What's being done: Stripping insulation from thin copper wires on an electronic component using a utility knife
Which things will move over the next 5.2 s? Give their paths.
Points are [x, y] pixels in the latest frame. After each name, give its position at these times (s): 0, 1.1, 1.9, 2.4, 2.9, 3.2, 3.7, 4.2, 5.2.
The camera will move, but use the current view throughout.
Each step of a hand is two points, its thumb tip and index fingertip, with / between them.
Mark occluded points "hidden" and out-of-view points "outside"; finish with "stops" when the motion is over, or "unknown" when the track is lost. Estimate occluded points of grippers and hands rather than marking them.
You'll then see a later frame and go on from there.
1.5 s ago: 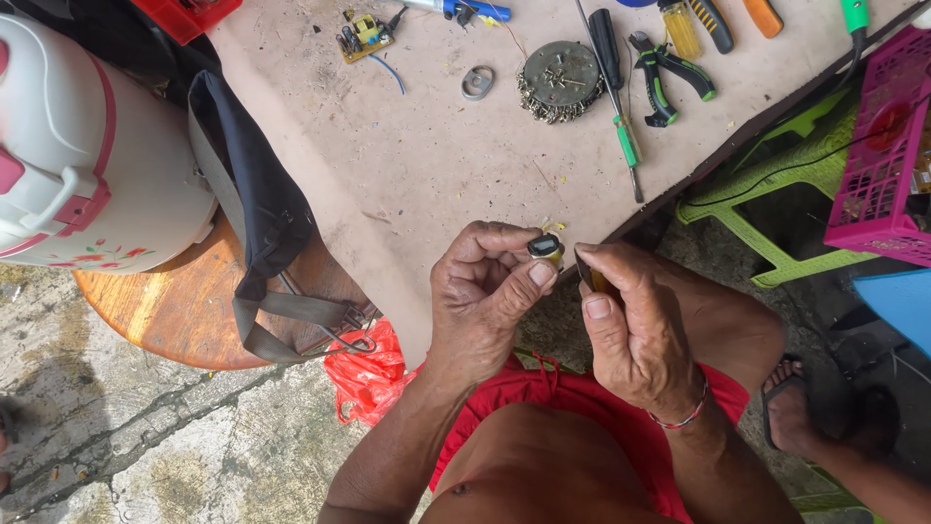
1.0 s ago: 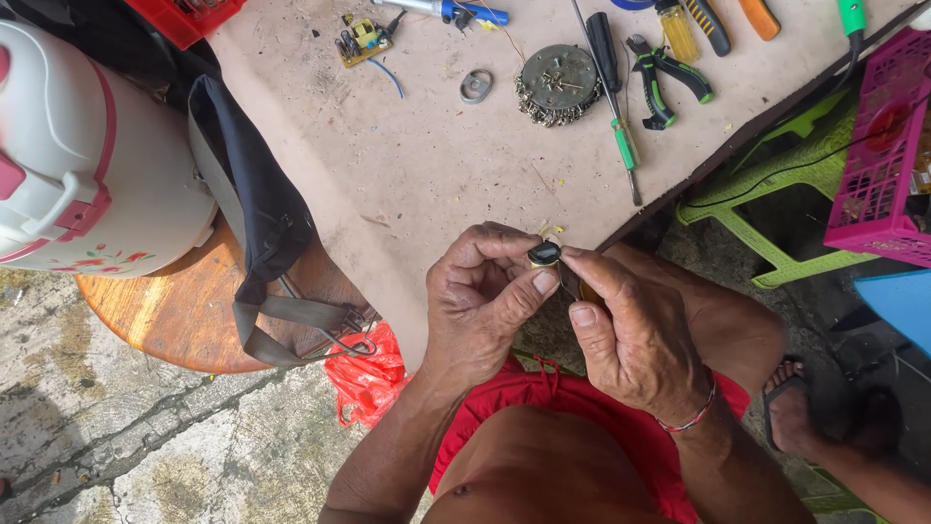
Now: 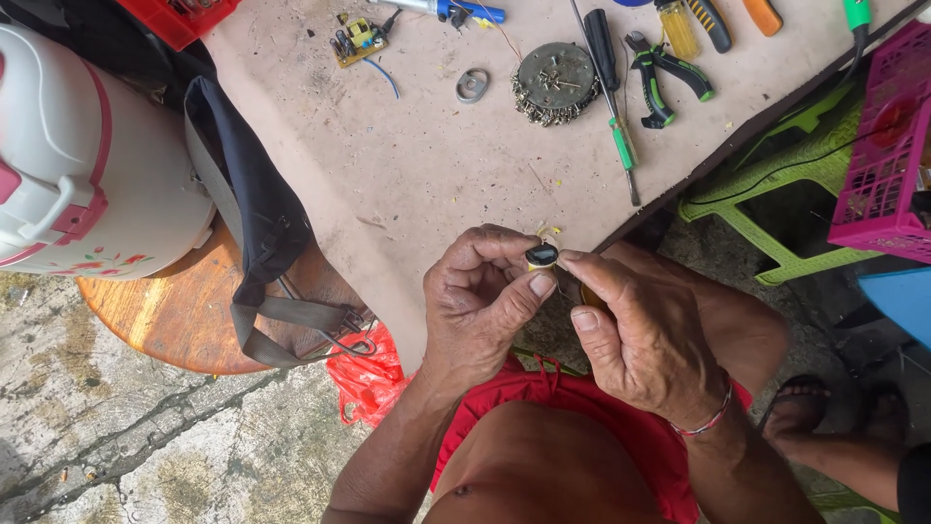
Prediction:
small black transformer wrapped in yellow tape: [541, 258] [545, 260] [541, 256] [539, 256] [537, 252] [532, 260] [530, 249] [533, 251] [510, 237]
yellow utility knife: [588, 294] [588, 296] [581, 294] [568, 281] [578, 290] [569, 288] [583, 285] [578, 286] [591, 281]
left hand: [549, 277]/[531, 242] [552, 278]/[538, 246] [545, 278]/[531, 242] [549, 277]/[524, 252] [545, 275]/[523, 244] [546, 278]/[518, 255] [535, 267]/[516, 241] [543, 272]/[520, 249] [497, 246]/[505, 219]

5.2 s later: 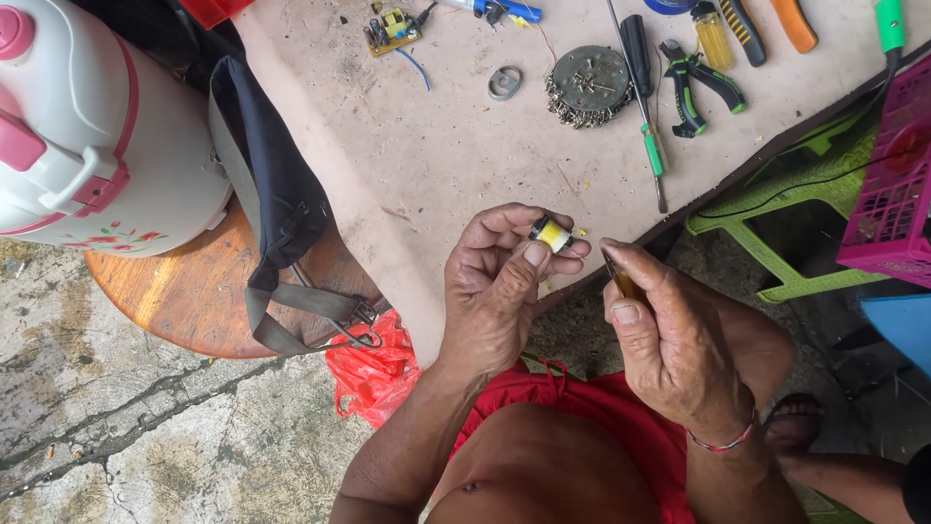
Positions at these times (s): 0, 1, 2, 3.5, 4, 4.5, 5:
small black transformer wrapped in yellow tape: [551, 234] [482, 248] [500, 236] [550, 245] [558, 264] [556, 255] [577, 263]
yellow utility knife: [626, 284] [534, 201] [575, 286] [578, 278] [582, 282] [602, 284] [595, 298]
left hand: [538, 242]/[546, 216] [465, 254]/[463, 255] [494, 260]/[497, 208] [555, 277]/[538, 235] [565, 288]/[542, 256] [552, 272]/[549, 244] [569, 280]/[574, 250]
right hand: [625, 300]/[608, 243] [526, 221]/[511, 170] [558, 305]/[554, 231] [586, 308]/[575, 237] [586, 303]/[576, 247] [606, 298]/[585, 241] [587, 310]/[595, 241]

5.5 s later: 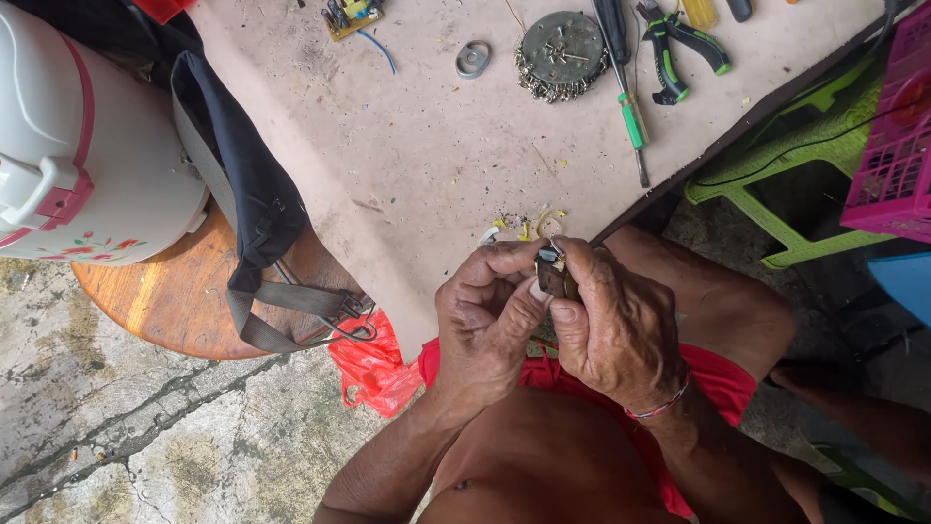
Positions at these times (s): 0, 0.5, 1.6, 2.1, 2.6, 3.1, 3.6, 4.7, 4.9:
small black transformer wrapped in yellow tape: [548, 261] [553, 248] [519, 251] [529, 246] [526, 252] [536, 248] [536, 253] [528, 261] [534, 275]
yellow utility knife: [563, 285] [594, 286] [607, 262] [568, 283] [565, 281] [574, 278] [570, 282] [569, 292] [563, 288]
left hand: [547, 280]/[544, 246] [549, 268]/[542, 232] [518, 260]/[522, 235] [527, 267]/[519, 231] [530, 268]/[512, 239] [538, 267]/[535, 229] [542, 274]/[529, 241] [531, 278]/[514, 247] [536, 291]/[515, 263]
right hand: [561, 304]/[554, 232] [583, 307]/[586, 247] [617, 280]/[596, 226] [566, 304]/[560, 242] [569, 300]/[556, 242] [580, 304]/[559, 242] [577, 311]/[564, 248] [567, 314]/[551, 246] [564, 308]/[551, 248]

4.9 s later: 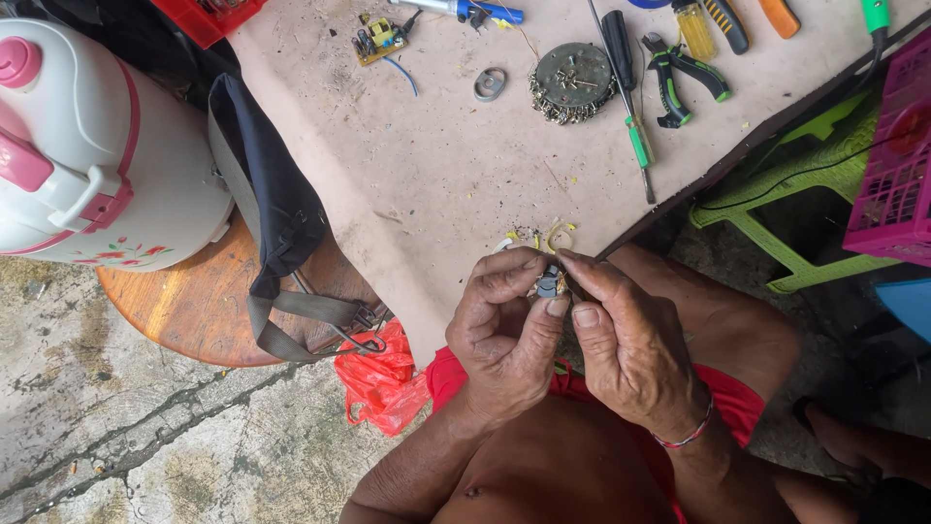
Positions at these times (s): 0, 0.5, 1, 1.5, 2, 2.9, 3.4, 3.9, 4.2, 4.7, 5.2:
small black transformer wrapped in yellow tape: [550, 282] [543, 259] [546, 265] [541, 260] [494, 238] [487, 228] [486, 236] [490, 236] [493, 235] [503, 237] [465, 239]
yellow utility knife: [576, 295] [574, 281] [576, 300] [569, 287] [587, 258] [491, 168] stops
left hand: [551, 298]/[532, 271] [541, 279]/[543, 235] [546, 286]/[542, 240] [547, 283]/[529, 241] [493, 252]/[484, 214] [497, 248]/[482, 213] [484, 251]/[488, 222] [492, 249]/[491, 218] [491, 246]/[489, 212] [506, 248]/[504, 218] [470, 253]/[460, 223]
right hand: [578, 315]/[565, 259] [588, 311]/[577, 268] [574, 315]/[568, 265] [580, 301]/[567, 248] [574, 272]/[569, 221] [528, 219]/[511, 200] [531, 208]/[510, 177] [509, 229]/[501, 223] [514, 232]/[510, 232] [529, 242]/[538, 215] [547, 203]/[554, 199]

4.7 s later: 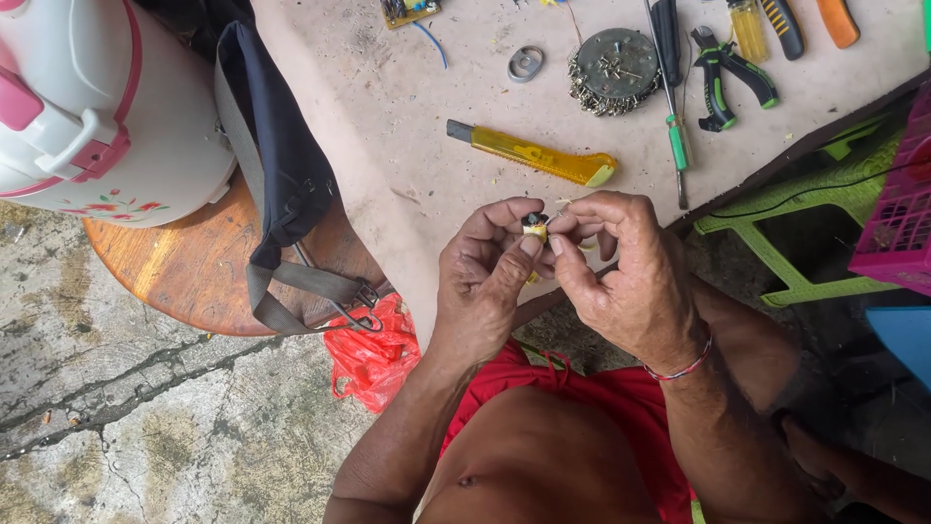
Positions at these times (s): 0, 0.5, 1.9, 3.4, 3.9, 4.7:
small black transformer wrapped in yellow tape: [534, 227] [492, 226] [552, 248] [585, 269] [564, 263] [575, 253]
yellow utility knife: [534, 154] [534, 154] [617, 294] [614, 285] [598, 295] [607, 274]
left hand: [537, 240]/[537, 207] [496, 241]/[488, 207] [560, 279]/[558, 221] [586, 305]/[589, 264] [558, 293]/[562, 248] [590, 275]/[577, 243]
right hand: [564, 235]/[579, 208] [586, 195]/[594, 192] [611, 314]/[606, 248] [617, 307]/[607, 255] [602, 319]/[589, 251] [610, 289]/[604, 239]

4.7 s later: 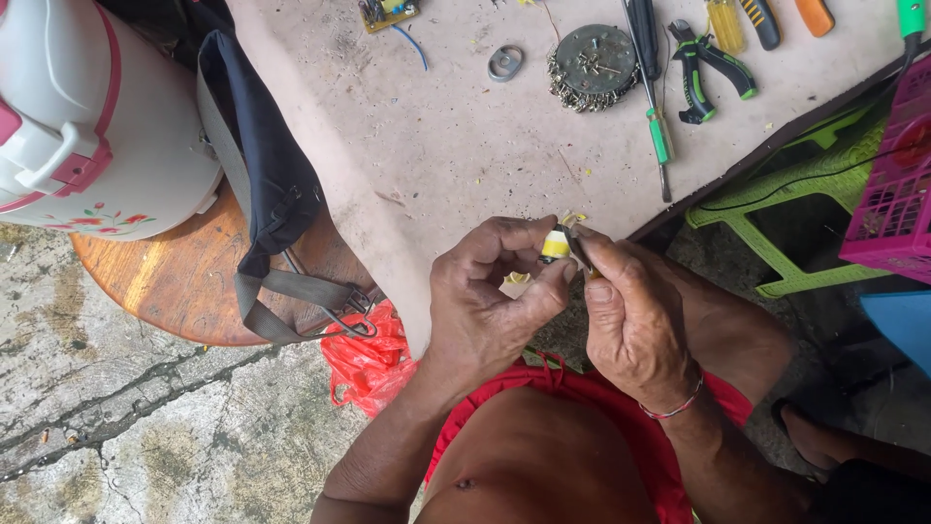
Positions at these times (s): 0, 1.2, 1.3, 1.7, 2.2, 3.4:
small black transformer wrapped in yellow tape: [556, 245] [568, 239] [572, 238] [551, 264] [512, 210] [534, 241]
yellow utility knife: [586, 263] [632, 283] [630, 267] [676, 227] [583, 264] [559, 270]
left hand: [571, 266]/[557, 234] [570, 258]/[569, 228] [569, 262]/[575, 229] [550, 281]/[540, 248] [511, 230]/[500, 196] [540, 271]/[529, 230]
right hand: [592, 279]/[584, 230] [628, 233]/[595, 231] [623, 235]/[607, 232] [631, 210]/[642, 209] [565, 281]/[580, 205] [565, 293]/[555, 238]

